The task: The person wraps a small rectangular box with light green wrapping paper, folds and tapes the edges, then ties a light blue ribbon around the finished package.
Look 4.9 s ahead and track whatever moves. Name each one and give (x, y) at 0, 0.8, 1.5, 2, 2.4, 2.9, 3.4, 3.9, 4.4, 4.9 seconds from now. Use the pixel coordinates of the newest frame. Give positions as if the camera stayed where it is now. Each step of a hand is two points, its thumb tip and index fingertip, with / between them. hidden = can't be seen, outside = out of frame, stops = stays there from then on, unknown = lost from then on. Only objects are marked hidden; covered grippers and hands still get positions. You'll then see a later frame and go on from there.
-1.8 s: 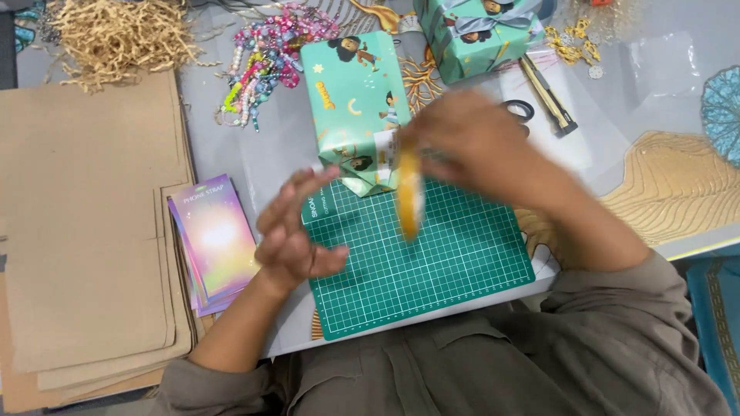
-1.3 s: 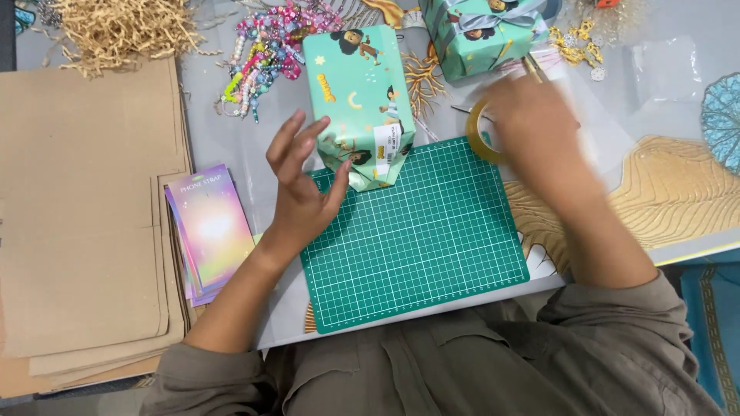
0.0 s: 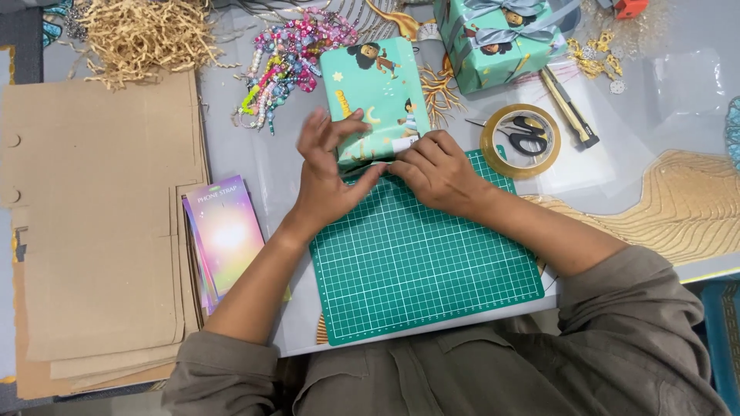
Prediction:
left hand: (385, 163)/(326, 111) (380, 157)/(345, 125) (381, 157)/(345, 135) (383, 154)/(363, 127) (390, 165)/(370, 129) (385, 161)/(382, 130) (382, 151)/(378, 136) (383, 154)/(379, 142) (386, 152)/(382, 142) (390, 153)/(394, 154)
right hand: (393, 168)/(390, 164) (392, 154)/(407, 143) (359, 102)/(364, 96) (409, 164)/(416, 160) (399, 148)/(415, 128) (398, 150)/(410, 142) (401, 143)/(408, 128) (406, 168)/(411, 162) (405, 154)/(409, 149) (404, 151)/(408, 146)

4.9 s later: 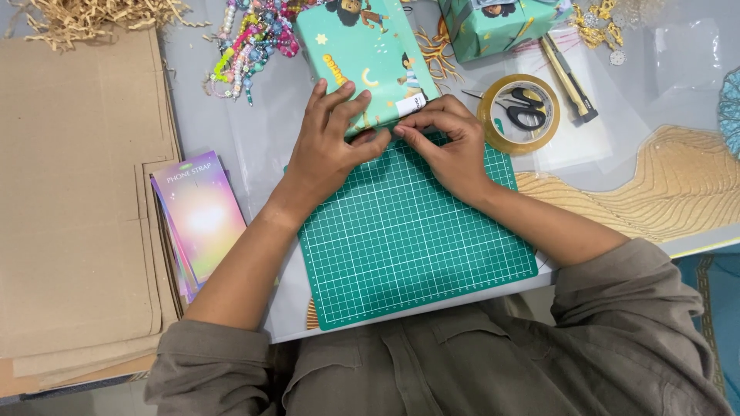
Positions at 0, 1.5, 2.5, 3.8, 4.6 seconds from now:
small box wrapped in light green cartoon paper: (367, 62) (358, 57) (396, 75) (382, 140) (377, 141)
left hand: (382, 128)/(387, 128) (373, 122)/(366, 116) (294, 98)/(246, 10) (292, 132)/(285, 92) (363, 122)/(350, 106)
right hand: (398, 126)/(401, 120) (388, 121)/(408, 62) (463, 89)/(492, 12) (468, 100)/(436, 75) (372, 138)/(359, 87)

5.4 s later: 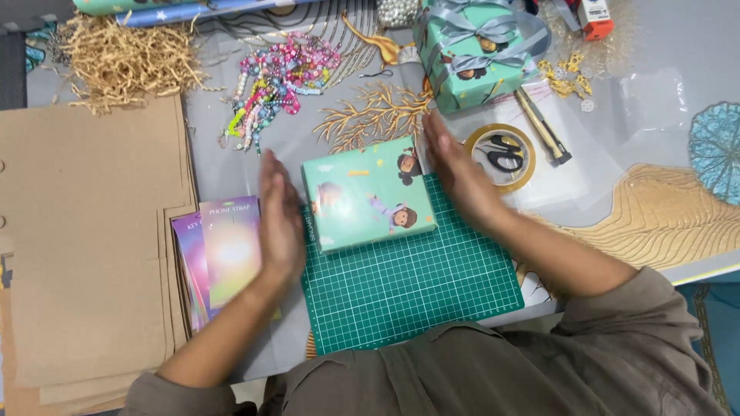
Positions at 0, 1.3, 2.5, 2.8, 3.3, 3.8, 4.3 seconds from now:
small box wrapped in light green cartoon paper: (368, 194) (368, 204) (378, 213) (375, 217) (375, 162) (362, 168) (356, 169)
left hand: (278, 177)/(268, 154) (359, 213)/(333, 180) (313, 204)/(303, 169) (304, 203)/(289, 168) (308, 199)/(302, 194) (337, 212)/(297, 170) (360, 223)/(347, 193)
right hand: (444, 135)/(431, 113) (378, 205)/(373, 167) (434, 164)/(416, 137) (408, 223)/(418, 136) (447, 183)/(405, 178) (405, 194)/(418, 138) (546, 64)/(532, 36)

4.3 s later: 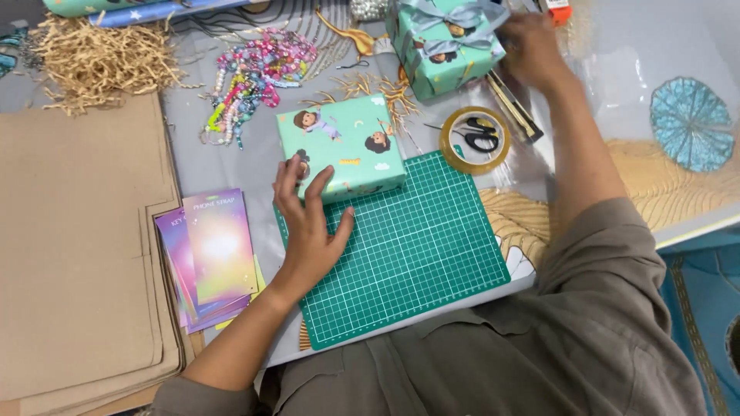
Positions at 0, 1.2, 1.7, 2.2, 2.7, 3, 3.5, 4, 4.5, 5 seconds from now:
spool of light blue ribbon: hidden hidden (339, 134) (424, 139) (437, 219) (438, 224) (458, 230) (461, 224) (463, 214) (462, 215)
left hand: (348, 203)/(334, 171) (349, 208)/(335, 164) (353, 239)/(358, 198) (239, 210)/(247, 228) (259, 212)/(273, 222) (305, 247)/(323, 249) (293, 235)/(289, 238) (289, 235)/(292, 220) (286, 237)/(281, 226) (344, 259)/(339, 230)
right hand: (515, 48)/(500, 22) outside (372, 144)/(360, 138) (441, 127)/(406, 111) (443, 219)/(428, 194) (370, 235)/(359, 216) (414, 204)/(420, 200) (430, 196)/(433, 191) (395, 235)/(379, 227) (380, 242)/(361, 216)

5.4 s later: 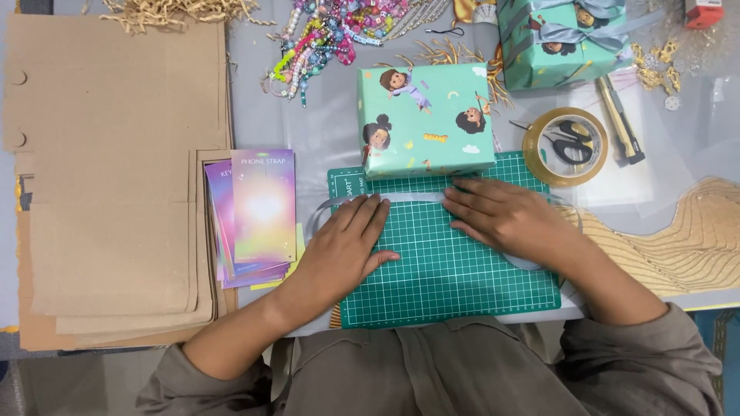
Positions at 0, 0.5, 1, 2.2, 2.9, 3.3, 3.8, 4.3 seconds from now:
small box wrapped in light green cartoon paper: (425, 120) (434, 117) (422, 210) stops
spool of light blue ribbon: (530, 240) (527, 234) (527, 238) (525, 232) (527, 233) (540, 242) (549, 253) (550, 254)
left hand: (399, 257)/(388, 204) (377, 243)/(375, 200) (337, 210)/(354, 193) (314, 196)/(330, 197) (294, 211)/(310, 213) (256, 225)/(263, 227) (419, 183)/(419, 168) (461, 178)/(468, 145)
right hand: (455, 223)/(447, 210) (475, 162)/(477, 106) (479, 163)/(449, 169) (497, 166)/(482, 155) (531, 186)/(529, 193) (556, 185)/(544, 183) (537, 178)/(519, 182) (483, 200)/(478, 165)

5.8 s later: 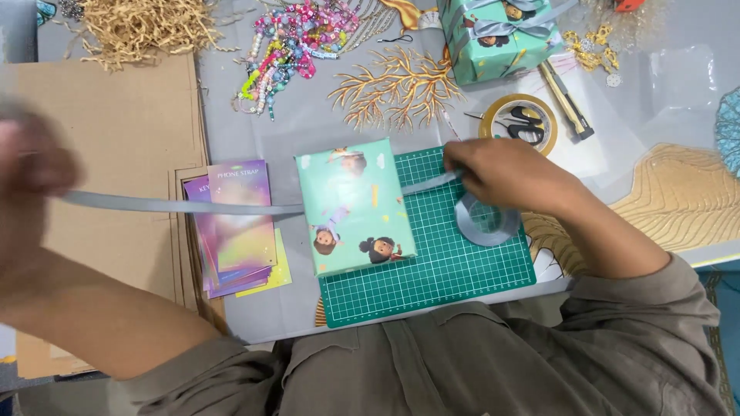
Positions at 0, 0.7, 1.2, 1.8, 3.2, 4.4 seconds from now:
spool of light blue ribbon: (487, 216) (467, 209) (473, 206) (472, 211) (474, 231) (471, 211)
right hand: (471, 177)/(458, 175) (439, 173)/(432, 128) (504, 104)/(506, 91) (481, 182)/(480, 187) (328, 207)/(296, 167) (383, 170)/(376, 141)

